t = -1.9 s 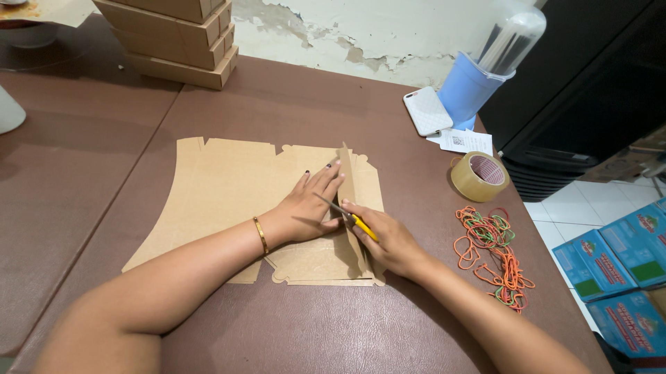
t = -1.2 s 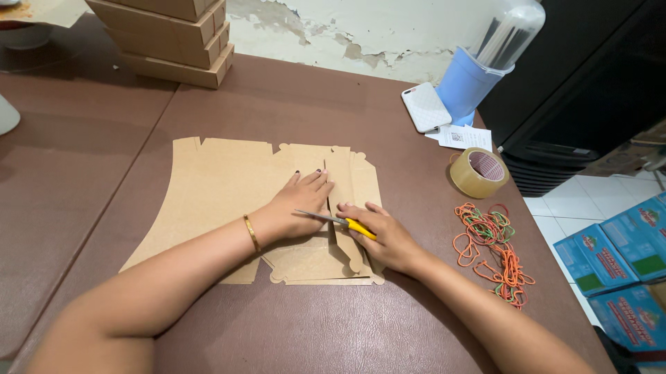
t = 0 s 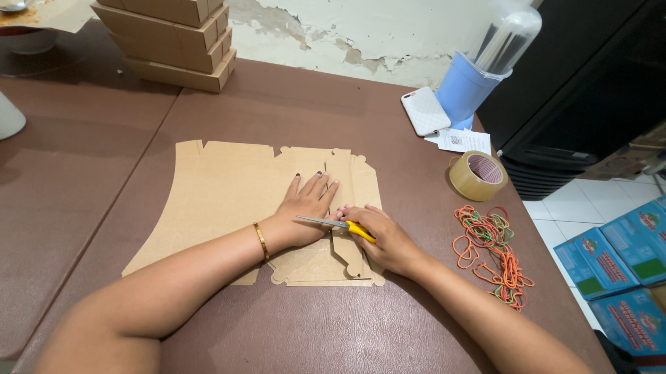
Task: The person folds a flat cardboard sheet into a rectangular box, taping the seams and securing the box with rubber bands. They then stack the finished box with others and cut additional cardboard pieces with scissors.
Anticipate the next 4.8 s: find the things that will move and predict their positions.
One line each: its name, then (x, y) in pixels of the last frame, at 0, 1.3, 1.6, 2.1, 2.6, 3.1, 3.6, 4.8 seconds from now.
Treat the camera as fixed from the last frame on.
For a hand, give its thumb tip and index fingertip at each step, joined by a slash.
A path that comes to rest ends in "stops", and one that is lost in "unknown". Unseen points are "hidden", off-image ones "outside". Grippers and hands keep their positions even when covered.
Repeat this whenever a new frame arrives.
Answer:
yellow-handled scissors: (344, 224) (373, 198) (394, 188) (393, 184) (387, 187) (382, 190) (369, 201) (379, 213)
right hand: (351, 236)/(343, 218) (370, 209)/(361, 205) (389, 193)/(377, 191) (388, 191)/(376, 185) (379, 196)/(387, 169) (378, 200)/(372, 188) (383, 210)/(365, 185) (358, 217)/(372, 208)

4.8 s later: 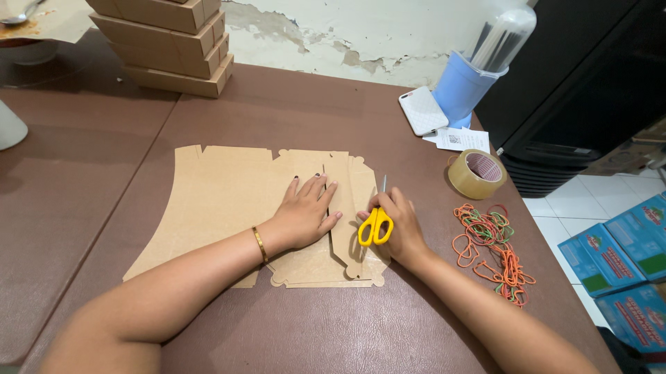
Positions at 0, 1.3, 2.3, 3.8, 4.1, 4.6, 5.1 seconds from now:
yellow-handled scissors: (379, 214) (371, 219) hidden (377, 203) (377, 200) (386, 188) (352, 191)

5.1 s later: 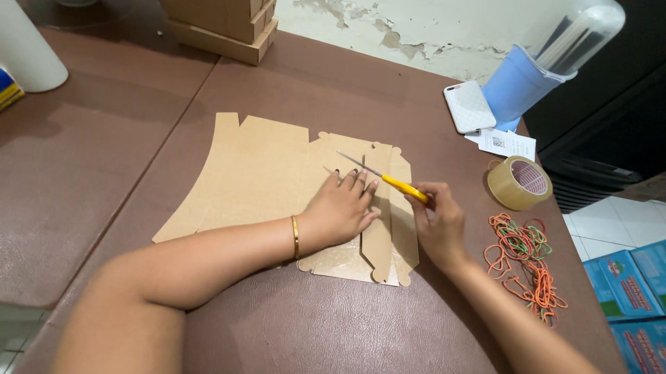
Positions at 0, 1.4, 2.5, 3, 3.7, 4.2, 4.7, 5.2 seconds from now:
yellow-handled scissors: (388, 180) (372, 146) (368, 148) (375, 145) (374, 144) (381, 148) (380, 154) (379, 156)
left hand: (375, 213)/(371, 180) (360, 217)/(355, 216) (378, 236)/(377, 188) unknown
right hand: (409, 196)/(420, 189) (395, 160)/(397, 148) (392, 161)/(395, 146) (396, 159)/(402, 142) (399, 165)/(405, 142) (396, 158)/(401, 149) (399, 162)/(402, 153) (398, 164)/(402, 155)

